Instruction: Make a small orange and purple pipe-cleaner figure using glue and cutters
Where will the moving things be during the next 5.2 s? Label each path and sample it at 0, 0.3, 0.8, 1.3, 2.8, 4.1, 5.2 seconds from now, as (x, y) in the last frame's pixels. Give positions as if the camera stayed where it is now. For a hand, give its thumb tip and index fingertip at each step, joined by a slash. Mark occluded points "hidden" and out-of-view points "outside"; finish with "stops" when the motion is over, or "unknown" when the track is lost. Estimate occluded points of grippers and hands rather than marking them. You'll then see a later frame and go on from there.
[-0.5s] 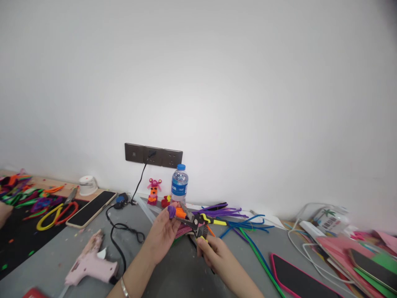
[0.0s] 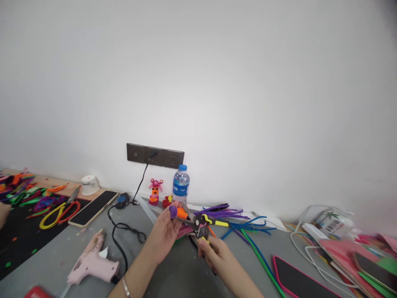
left hand: (173, 209)/(174, 200) (173, 209)/(174, 198) (172, 209)/(171, 204) (173, 209)/(172, 200) (174, 208)/(172, 205) (181, 215)/(179, 205) (180, 215)/(175, 204)
right hand: (199, 236)/(200, 256) (198, 237)/(199, 256) (198, 236)/(199, 257) (199, 236)/(201, 257) (198, 233)/(199, 250) (199, 231)/(197, 248) (200, 231)/(198, 245)

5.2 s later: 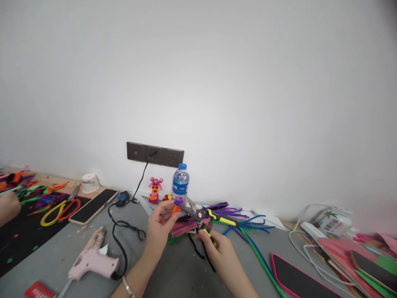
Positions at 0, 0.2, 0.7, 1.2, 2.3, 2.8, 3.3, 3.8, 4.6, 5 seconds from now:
black and yellow cutters: (204, 216) (204, 216) (212, 214) (221, 229) (213, 264) (244, 273) outside outside outside outside
orange and purple pipe-cleaner figure: (178, 205) (177, 205) (174, 205) (172, 204) (175, 204) (187, 217) (211, 257) (222, 272) (219, 269) (219, 273)
left hand: (180, 213)/(174, 202) (180, 212)/(175, 203) (176, 208)/(172, 202) (174, 208)/(170, 202) (177, 209)/(174, 202) (189, 222)/(188, 214) (211, 265)/(213, 254) (222, 276)/(225, 279) (219, 271)/(219, 274) (205, 246)/(207, 250)
right hand: (199, 228)/(197, 242) (199, 228)/(197, 243) (206, 225)/(203, 239) (220, 242)/(237, 260) (216, 284)/outside (246, 291)/outside outside outside outside outside

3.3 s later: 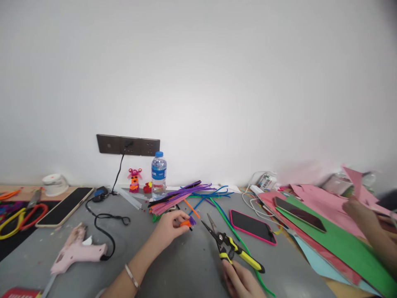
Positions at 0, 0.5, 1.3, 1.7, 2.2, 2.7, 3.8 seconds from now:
orange and purple pipe-cleaner figure: (188, 223) (196, 231) stops
bunch of purple pipe cleaners: (185, 194) (185, 194) (185, 194) (185, 194) (185, 194) (181, 191) (202, 149)
left hand: (188, 228)/(190, 220) (197, 233)/(199, 235) (194, 231)/(195, 233) (183, 216)/(185, 219) (161, 198)/(163, 196) stops
right hand: (222, 259)/(225, 279) (222, 258)/(230, 283) (219, 261)/(225, 280) (226, 276)/(234, 285) (207, 199)/(204, 199) (188, 186)/(188, 186) (203, 159)/(200, 160)

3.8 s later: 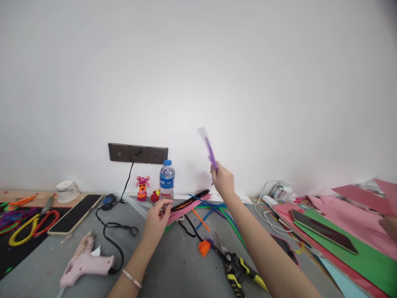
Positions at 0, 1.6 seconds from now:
bunch of purple pipe cleaners: (212, 157) (162, 204)
left hand: (171, 205)/(173, 204) (153, 196)/(154, 194)
right hand: (212, 167)/(209, 168) (157, 202)/(157, 213)

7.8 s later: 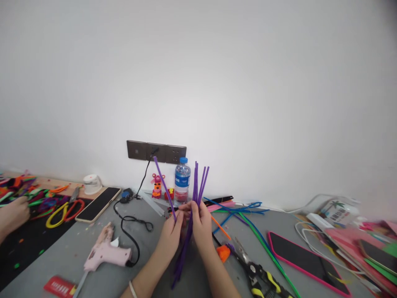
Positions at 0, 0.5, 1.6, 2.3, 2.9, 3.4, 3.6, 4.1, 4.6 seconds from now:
bunch of purple pipe cleaners: (193, 219) (198, 215) (197, 216) (196, 216) (205, 215) (192, 216) (204, 200) stops
a few purple pipe cleaners: (174, 215) (188, 215) (186, 213) (187, 213) (175, 206) (169, 206) (175, 208) (189, 209) (192, 213)
left hand: (185, 211)/(191, 216) (194, 220)/(197, 220) (188, 213)/(191, 225) (188, 213)/(190, 225) (176, 206)/(181, 212) (171, 209)/(176, 209) (178, 208)/(182, 212) (187, 213)/(192, 217) (195, 221)/(198, 221)
right hand: (192, 202)/(185, 206) (195, 199)/(194, 203) (189, 201)/(190, 203) (189, 201)/(185, 202) (206, 198)/(209, 195) (199, 203)/(209, 192) (199, 200)/(195, 192) (188, 201)/(181, 202) (196, 198)/(188, 197)

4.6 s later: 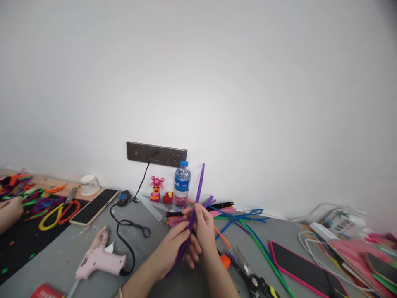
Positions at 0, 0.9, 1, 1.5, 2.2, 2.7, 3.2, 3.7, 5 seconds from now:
a few purple pipe cleaners: (192, 219) (191, 218) (191, 218) (190, 215) (185, 219) (186, 229) (184, 220) (182, 217) (186, 225)
left hand: (194, 228)/(198, 228) (193, 226)/(189, 237) (193, 225)/(189, 235) (187, 219)/(187, 230) (186, 219)/(185, 236) (194, 227)/(195, 234) (190, 229)/(185, 229) (184, 217)/(185, 224) (195, 229)/(195, 231)
right hand: (196, 204)/(187, 202) (192, 205)/(190, 208) (194, 204)/(193, 209) (208, 204)/(202, 199) (192, 209)/(183, 200) (189, 208)/(182, 203) (189, 208)/(187, 196) (184, 211)/(183, 221) (189, 207)/(190, 220)

